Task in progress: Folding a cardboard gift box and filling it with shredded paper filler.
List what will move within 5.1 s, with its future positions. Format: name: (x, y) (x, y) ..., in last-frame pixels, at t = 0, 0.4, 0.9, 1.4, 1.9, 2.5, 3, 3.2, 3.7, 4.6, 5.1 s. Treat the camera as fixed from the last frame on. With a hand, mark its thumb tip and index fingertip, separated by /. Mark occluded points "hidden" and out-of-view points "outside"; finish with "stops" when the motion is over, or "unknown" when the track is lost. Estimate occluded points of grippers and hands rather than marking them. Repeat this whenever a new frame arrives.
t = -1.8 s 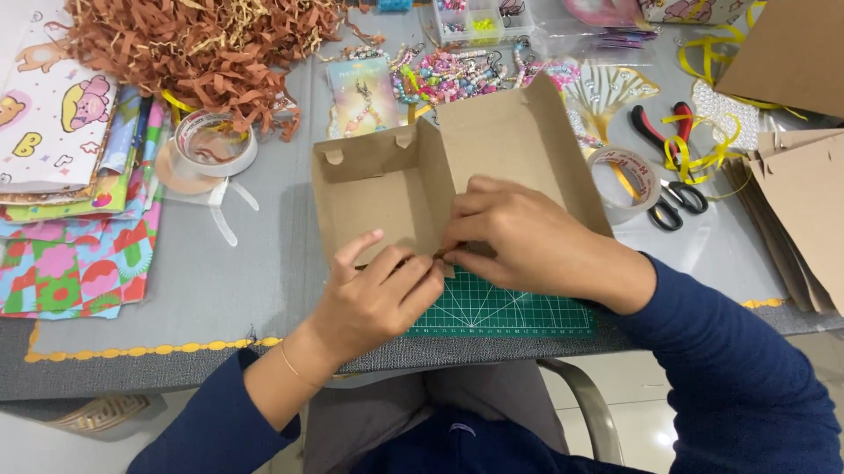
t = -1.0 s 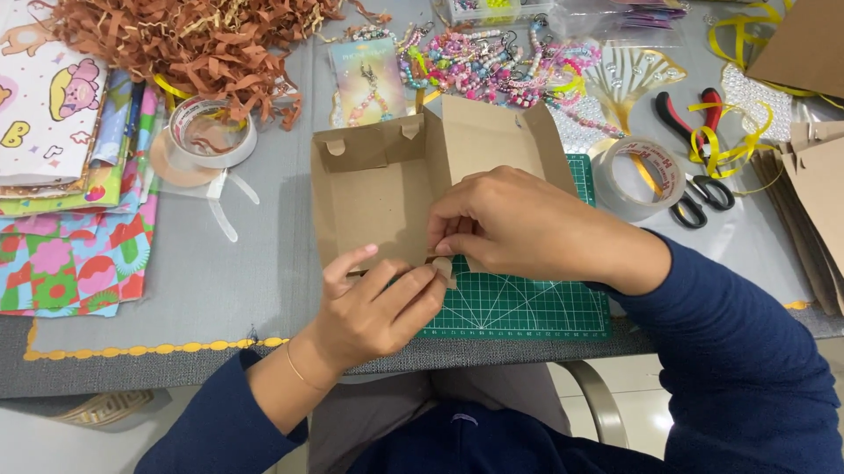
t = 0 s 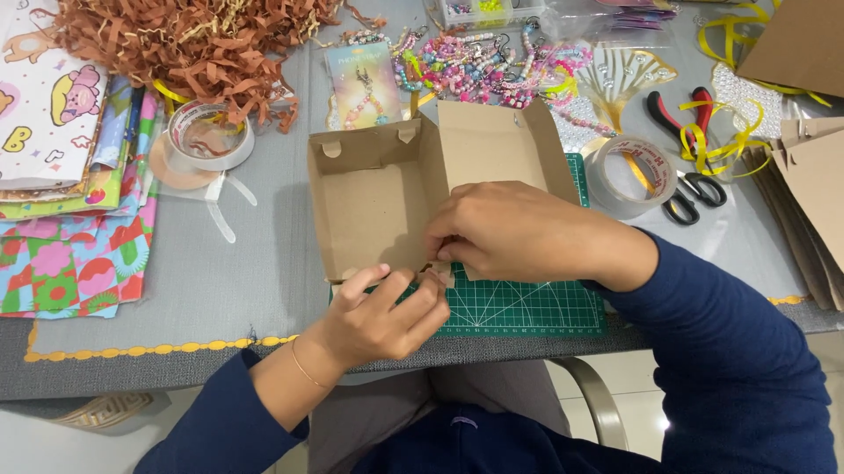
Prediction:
brown cardboard gift box: (438, 187) (436, 187) (438, 178) (424, 184) (426, 203) (441, 201) (433, 204) (435, 213) (453, 209) stops
left hand: (439, 281)/(435, 296) (431, 265)/(449, 261) (421, 269)/(424, 267) (278, 283)/(322, 258) (375, 293)/(404, 276) (391, 241)/(403, 251) (408, 254)/(406, 253) (436, 283)/(444, 278) (465, 277)/(450, 283) (461, 266)/(455, 275) (464, 284)/(450, 288)
right hand: (447, 247)/(446, 264) (441, 240)/(441, 248) (444, 257)/(437, 252) (556, 161)/(504, 146) (514, 303)/(489, 301) (491, 284)/(461, 283) (529, 283)/(497, 293) (485, 293)/(483, 299) (472, 312)/(474, 315) (466, 297)/(472, 304) (468, 291)/(475, 295)

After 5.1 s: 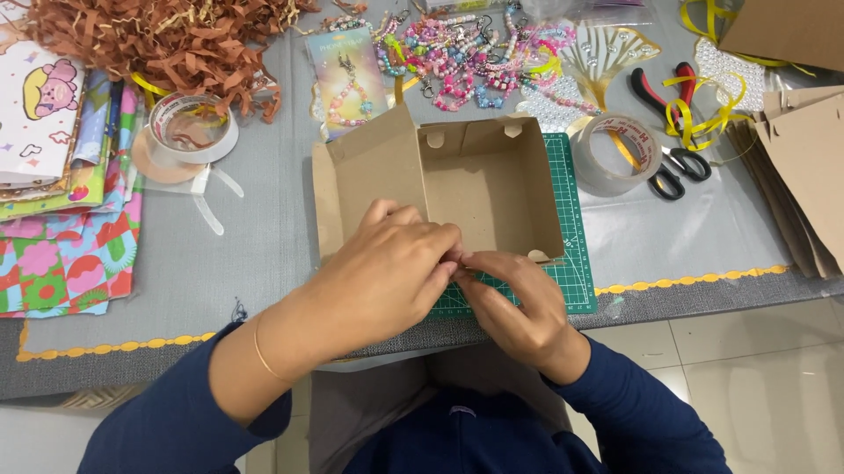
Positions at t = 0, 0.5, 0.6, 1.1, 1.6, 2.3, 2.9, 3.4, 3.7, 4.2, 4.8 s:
brown cardboard gift box: (438, 187) (435, 189) (434, 190) (444, 172) (451, 125) (439, 122) (439, 116) (435, 112) (432, 112) (431, 133) (425, 128)
left hand: (454, 266)/(440, 271) (447, 277)/(441, 263) (438, 268)/(441, 261) (412, 242)/(433, 226) (375, 196)/(376, 206) (393, 219)/(408, 224) (404, 228)/(408, 227) (402, 228)/(412, 237) (417, 238)/(410, 236) (357, 206)/(349, 207) (479, 221)/(469, 223)
right hand: (458, 272)/(464, 276) (465, 259)/(466, 275) (466, 259)/(469, 275) (493, 226)/(484, 222) (516, 179)/(503, 154) (432, 246)/(438, 250) (433, 250)/(426, 243) (429, 239)/(422, 235) (444, 238)/(424, 242) (529, 210)/(515, 240) (562, 202)/(538, 163)

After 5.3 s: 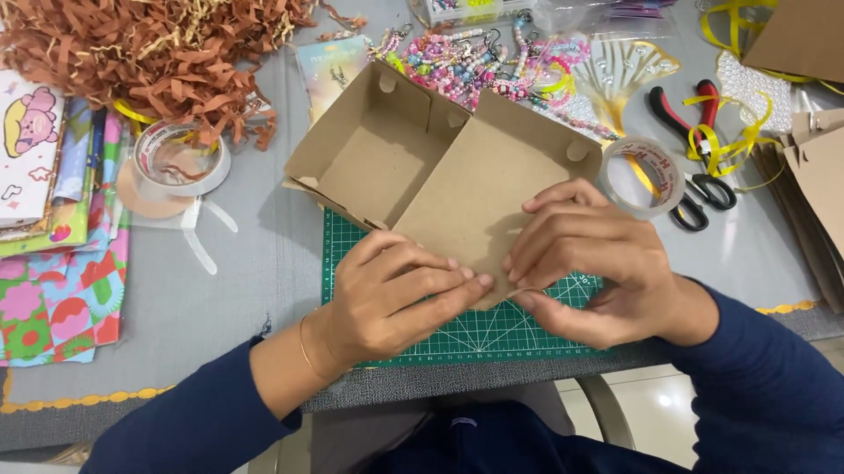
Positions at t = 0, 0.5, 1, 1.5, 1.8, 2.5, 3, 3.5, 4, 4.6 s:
brown cardboard gift box: (442, 178) (427, 168) (427, 164) (427, 162) (422, 157) (423, 153) (389, 149) (432, 154) (434, 165) (425, 191)
left hand: (485, 284)/(484, 284) (475, 290)/(474, 286) (473, 290)/(473, 287) (469, 287)/(471, 286) (471, 284)/(468, 287) (460, 274)/(466, 264) (455, 255)/(445, 241) (337, 188)/(324, 129) (385, 199)/(366, 165) (249, 129)/(191, 62)
right hand: (512, 292)/(533, 295) (486, 293)/(490, 271) (487, 288)/(479, 269) (485, 289)/(479, 274) (486, 282)/(485, 276) (476, 276)/(482, 272) (519, 214)/(499, 231) (593, 88)/(580, 72) (516, 159)/(523, 93) (535, 154)/(565, 90)

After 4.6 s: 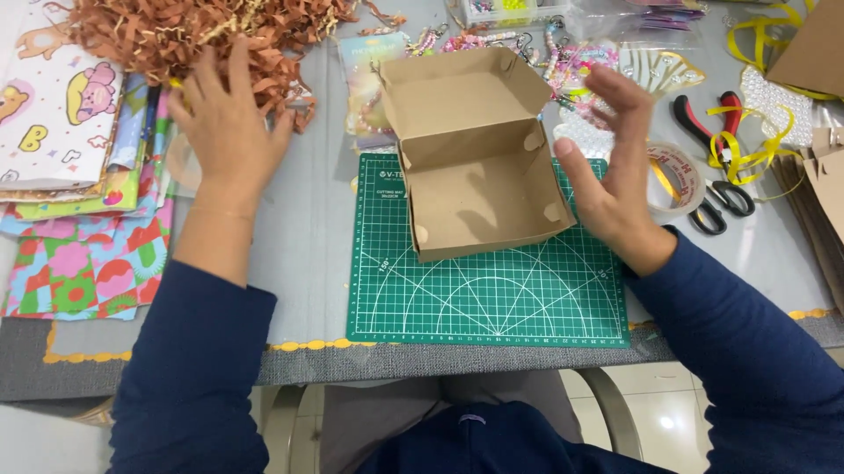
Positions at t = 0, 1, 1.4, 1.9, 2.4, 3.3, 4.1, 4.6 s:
clump of brown shredded paper: hidden (275, 132) (332, 120) (518, 148) (460, 193) (468, 170) (462, 177) (462, 186)
left hand: (287, 109)/(242, 41) (358, 122)/(301, 37) (363, 136)/(314, 46) (337, 124)/(345, 131) (352, 122)/(365, 149) (470, 246)/(447, 219) (344, 101)/(366, 82) (279, 95)/(280, 81)
right hand: (564, 138)/(597, 78) (342, 129)/(313, 104) (379, 117)/(373, 90) (549, 109)/(513, 88) (492, 166)/(472, 165) (487, 223)/(482, 217) (493, 163)/(493, 158) (490, 168)/(494, 160)

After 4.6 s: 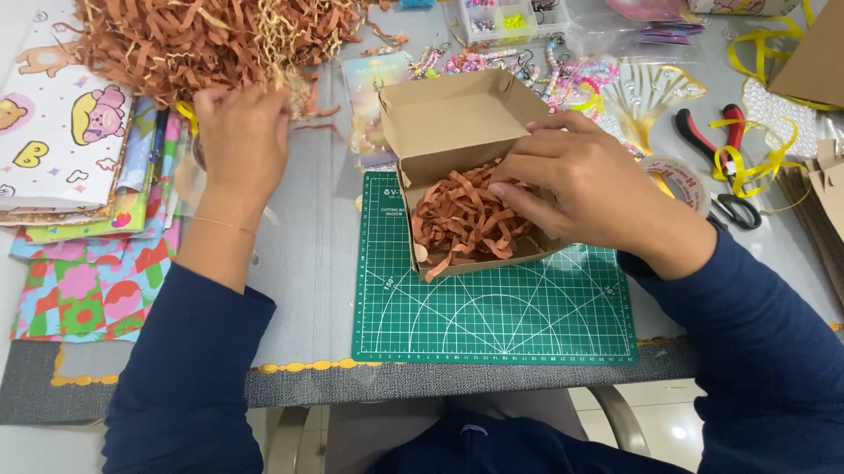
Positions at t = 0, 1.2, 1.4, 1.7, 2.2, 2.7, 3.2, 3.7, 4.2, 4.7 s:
tan and brown shredded paper strands: (283, 95) (466, 127) (370, 113) (341, 110) (529, 128) (449, 193) (342, 107) (382, 156) (422, 129) (423, 142)
left hand: (284, 116)/(285, 103) (409, 182)/(400, 163) (323, 138)/(330, 130) (204, 91)/(206, 97) (298, 132)/(309, 60) (368, 138)/(368, 113) (308, 104)/(305, 113) (420, 184)/(422, 180) (396, 179)/(410, 165) (372, 149)/(393, 154)
right hand: (494, 189)/(498, 180) (567, 112)/(562, 98) (653, 62)/(643, 51) (585, 92)/(575, 89) (549, 142)/(519, 121) (486, 209)/(465, 206) (475, 207)/(491, 221) (387, 203)/(369, 183) (537, 33)/(526, 70) (512, 63)/(482, 31)

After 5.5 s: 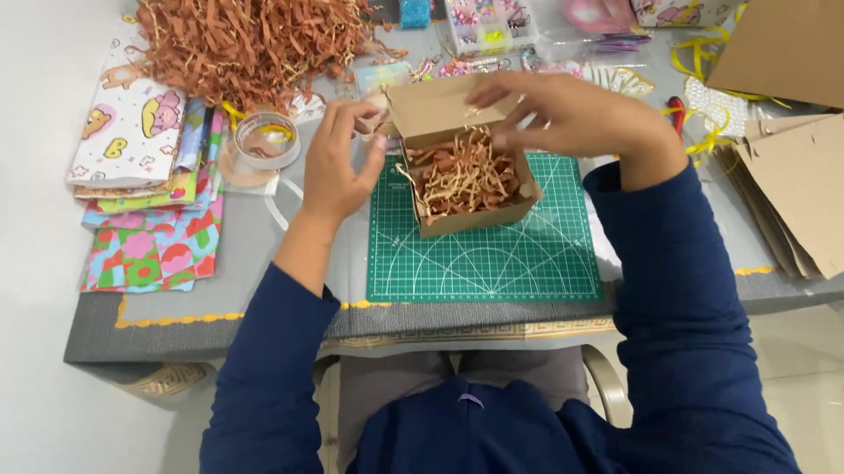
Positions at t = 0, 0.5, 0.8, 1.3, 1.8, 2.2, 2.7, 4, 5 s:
tan and brown shredded paper strands: (468, 169) (457, 187) (469, 156) (461, 183) stops
packaged bead phone strap on pastel card: (378, 83) (378, 83) (378, 83) (378, 83) (378, 83) (378, 83) (378, 83) (378, 83) (382, 107)
left hand: (381, 139)/(377, 111) (413, 158)/(412, 141) (457, 214)/(454, 195) (458, 221)/(439, 200) (418, 221)/(416, 202) (436, 226)/(433, 189) (407, 172)/(400, 161) (393, 112)/(396, 116) (374, 88)/(367, 85)
right hand: (497, 140)/(473, 106) (471, 201)/(448, 177) (480, 132)/(477, 127) (468, 222)/(482, 206) (504, 178)/(480, 159) (546, 120)/(541, 107) (509, 147)/(513, 134) (537, 120)/(543, 99) (551, 108)/(547, 97)

